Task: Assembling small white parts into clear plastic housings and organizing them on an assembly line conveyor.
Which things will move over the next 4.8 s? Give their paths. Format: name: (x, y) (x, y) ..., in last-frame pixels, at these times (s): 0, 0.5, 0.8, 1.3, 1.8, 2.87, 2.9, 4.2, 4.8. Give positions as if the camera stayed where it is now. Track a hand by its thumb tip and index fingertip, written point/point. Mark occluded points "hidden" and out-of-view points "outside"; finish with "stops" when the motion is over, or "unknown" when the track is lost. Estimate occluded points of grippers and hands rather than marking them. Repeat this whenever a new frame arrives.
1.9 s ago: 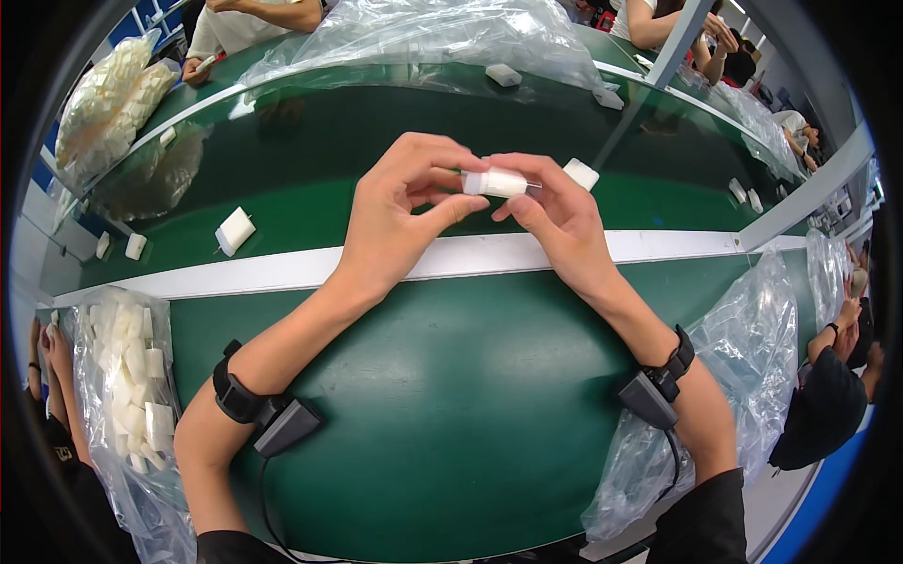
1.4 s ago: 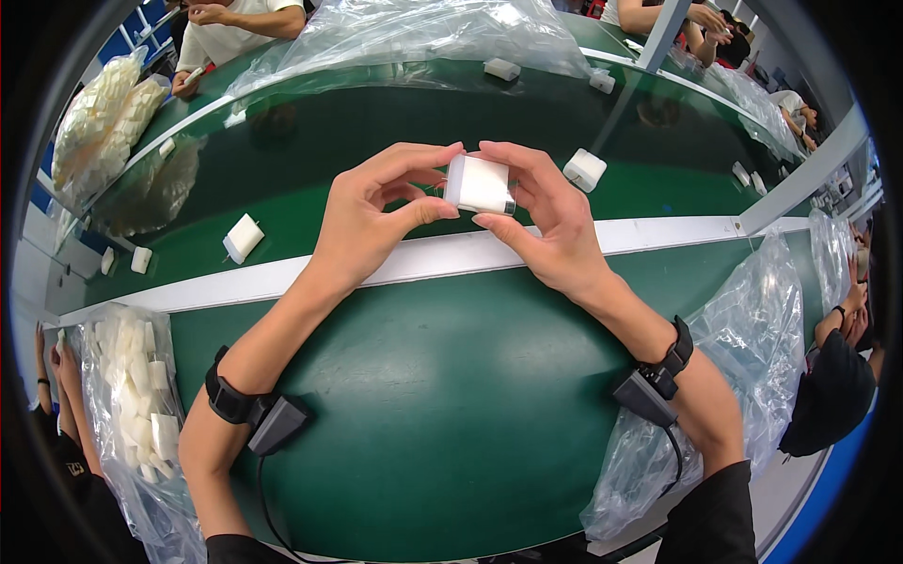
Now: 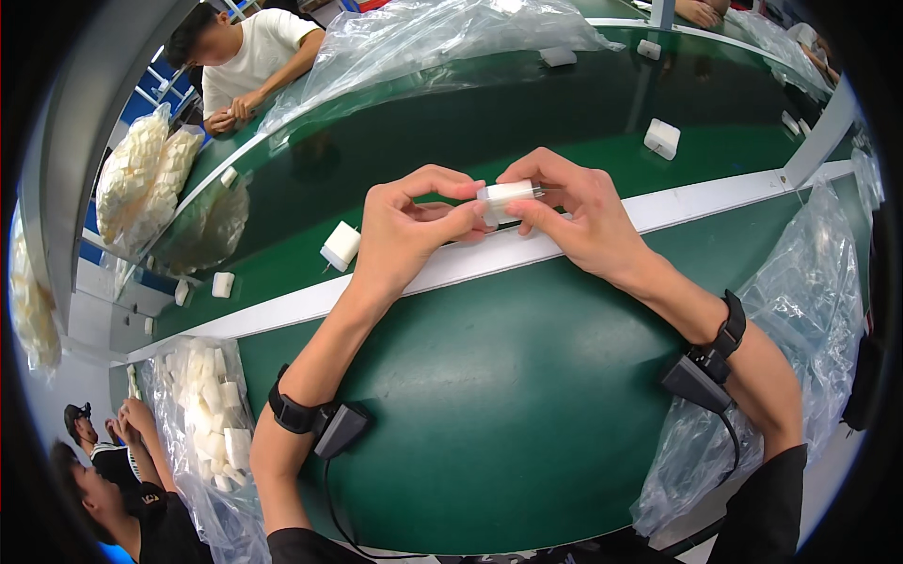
white part in clear housing: (506, 200) (494, 177) (498, 183) (504, 200) (504, 213) (493, 186) stops
left hand: (477, 208)/(479, 194) (485, 213)/(478, 171) (471, 193)/(469, 163) (474, 205)/(482, 185) (488, 241)/(492, 174) (480, 229)/(475, 134) (480, 230)/(476, 136) (485, 234)/(472, 156) (485, 224)/(482, 134)
right hand: (512, 202)/(508, 188) (512, 185)/(505, 162) (512, 192)/(507, 159) (506, 203)/(511, 190) (506, 206)/(503, 170) (515, 225)/(499, 141) (515, 227)/(499, 144) (511, 228)/(492, 158) (510, 224)/(484, 152)

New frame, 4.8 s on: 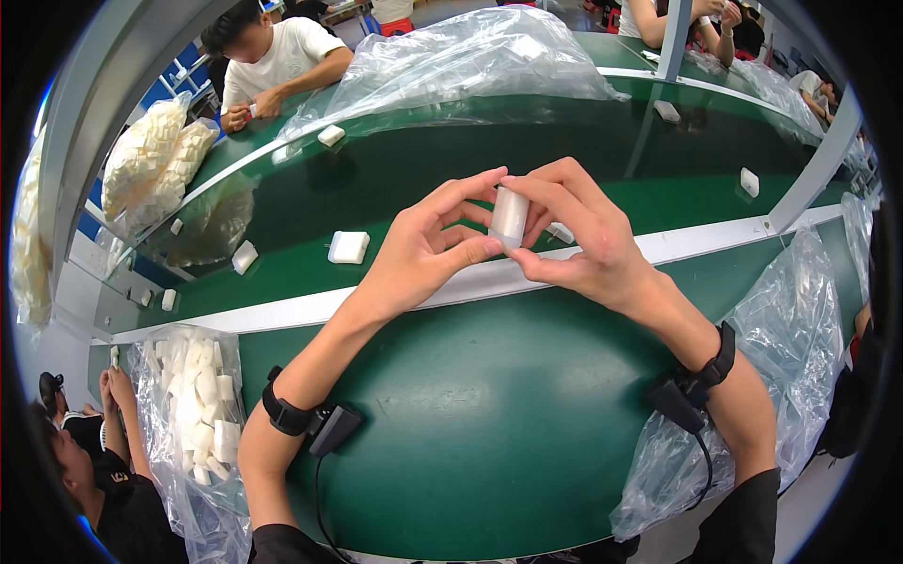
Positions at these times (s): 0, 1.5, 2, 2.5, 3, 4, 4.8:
white part in clear housing: (508, 219) (584, 175) stops
large empty clear plastic bag: (769, 338) (769, 338) (769, 338) (746, 378) (739, 368) (743, 385) (844, 301)
small white part: (348, 247) (429, 233) (495, 289) (509, 348) stops
left hand: (498, 249)/(502, 170) (455, 238)/(433, 192) (508, 317)/(478, 264) (689, 459)/(700, 450) (653, 507)/(681, 511) (642, 388)/(653, 360) outside
right hand: (519, 251)/(506, 186) (582, 214)/(591, 157) (703, 550)/(710, 536) (744, 405)/(755, 389) (778, 252)/(783, 237) (752, 384)/(750, 368) unknown

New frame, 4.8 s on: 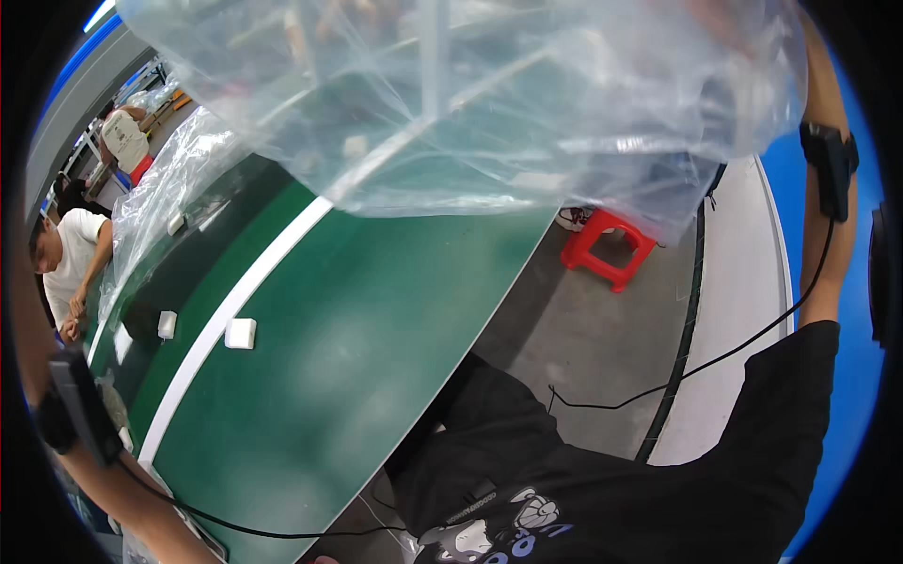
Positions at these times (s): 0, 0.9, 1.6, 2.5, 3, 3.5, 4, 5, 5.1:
large empty clear plastic bag: (480, 106) (425, 196) (418, 245) (408, 309) (485, 320) (494, 184) (338, 289) (342, 216) (279, 282)
right hand: (634, 92)/(636, 109) outside/(425, 30) outside (434, 133)/(438, 110) (484, 421)/(514, 309) (447, 292)/(452, 228) (360, 388)/(347, 310) (388, 231)/(380, 201) (327, 314)/(305, 288)

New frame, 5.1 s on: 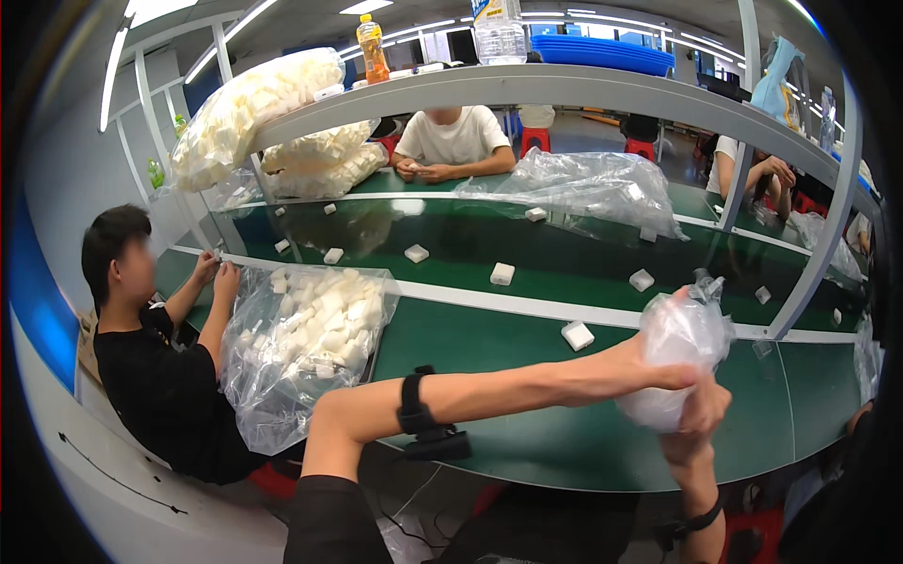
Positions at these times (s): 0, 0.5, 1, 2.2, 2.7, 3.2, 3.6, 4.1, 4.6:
large empty clear plastic bag: (677, 352) (663, 308) (722, 62) hidden hidden hidden hidden hidden hidden
small white part: (577, 336) (577, 336) (577, 336) (570, 302) (594, 304) (599, 321) (597, 322) (610, 314) (615, 315)
clear plastic housing: hidden hidden (768, 301) (766, 395) (627, 343) (619, 356) (613, 357) (615, 345) (610, 351)
left hand: (690, 376)/(683, 293) (683, 289)/(689, 283) (634, 325)/(649, 301) (575, 306)/(574, 294) (595, 304)/(601, 300) (602, 331)/(604, 320) (603, 320)/(602, 320) (596, 314)/(598, 314) (595, 330)/(606, 310)
right hand: (661, 390)/(677, 368) (642, 379)/(640, 321) (740, 94)/(742, 38) (756, 383)/(776, 375) (628, 333)/(625, 308) (622, 330)/(619, 315) (619, 334)/(620, 314) (628, 326)/(628, 310) (618, 333)/(627, 303)

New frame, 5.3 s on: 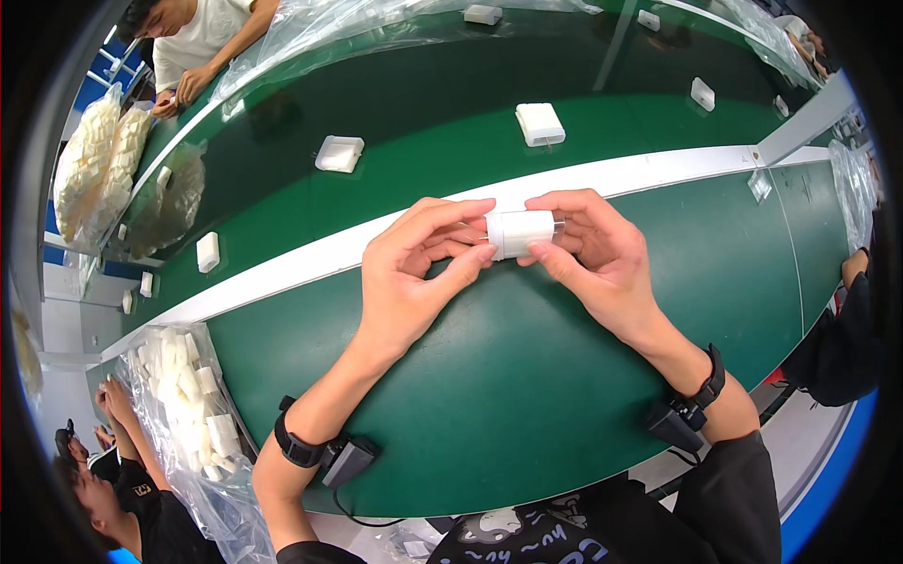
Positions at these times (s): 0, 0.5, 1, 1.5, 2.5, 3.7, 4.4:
small white part: (521, 233) (520, 248) (507, 232) (505, 243) (505, 282) (490, 274) (501, 267)
clear plastic housing: (528, 233) (525, 247) (516, 232) (514, 243) (506, 277) (491, 269) (503, 263)
left hand: (485, 257)/(490, 207) (482, 266)/(489, 244) (487, 266)/(487, 232) (471, 254)/(482, 224) (499, 327)/(491, 247) (494, 322)/(487, 235) (489, 321)/(497, 219)
right hand: (537, 250)/(530, 203) (530, 261)/(527, 231) (530, 255)/(519, 195) (524, 251)/(519, 222) (526, 291)/(526, 215) (514, 318)/(503, 229) (525, 315)/(522, 227)

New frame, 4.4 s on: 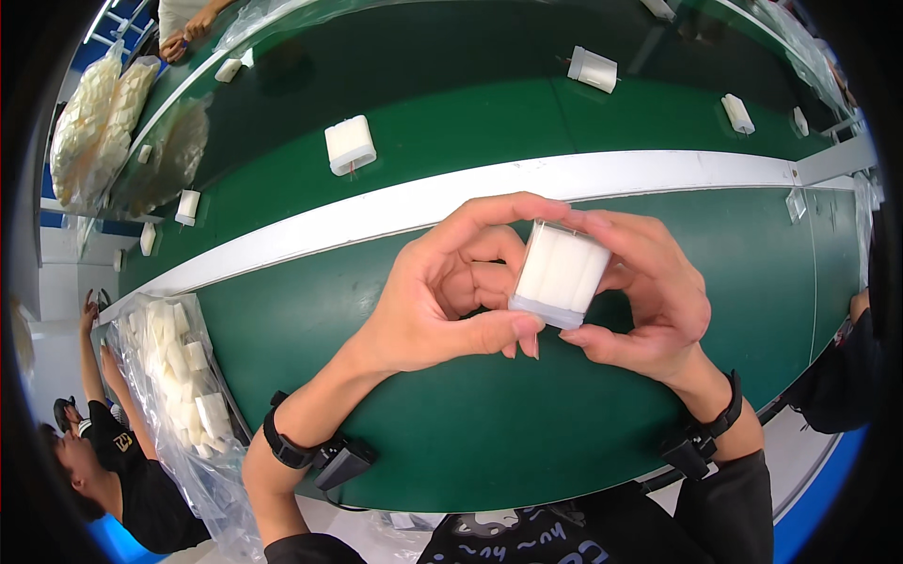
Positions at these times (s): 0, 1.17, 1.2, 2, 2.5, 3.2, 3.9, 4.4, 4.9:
small white part: (560, 274) (590, 283) (591, 284) (685, 105) stops
clear plastic housing: (563, 268) (590, 279) (591, 279) (685, 105) stops
small white part: (350, 144) (350, 144) (350, 144) (350, 144) (568, 182) (535, 227) (489, 243) (466, 257) (452, 251)
clear plastic housing: (796, 204) (796, 204) (796, 204) (796, 204) (612, 191) (596, 233) (549, 239) (522, 253) (493, 254)
left hand: (528, 328)/(548, 204) (569, 329)/(577, 238) (571, 328)/(576, 245) (465, 149)/(465, 86) (551, 221)/(536, 137) (526, 241)/(523, 180) (505, 239)/(501, 216) (484, 252)/(486, 234) (439, 250)/(441, 231)
right hand: (566, 321)/(585, 222) (590, 316)/(603, 229) (590, 317)/(603, 232) (794, 214)/(810, 199) (612, 229)/(616, 212) (604, 234)/(586, 197) (561, 255)/(555, 207) (532, 265)/(524, 218) (514, 268)/(512, 220)

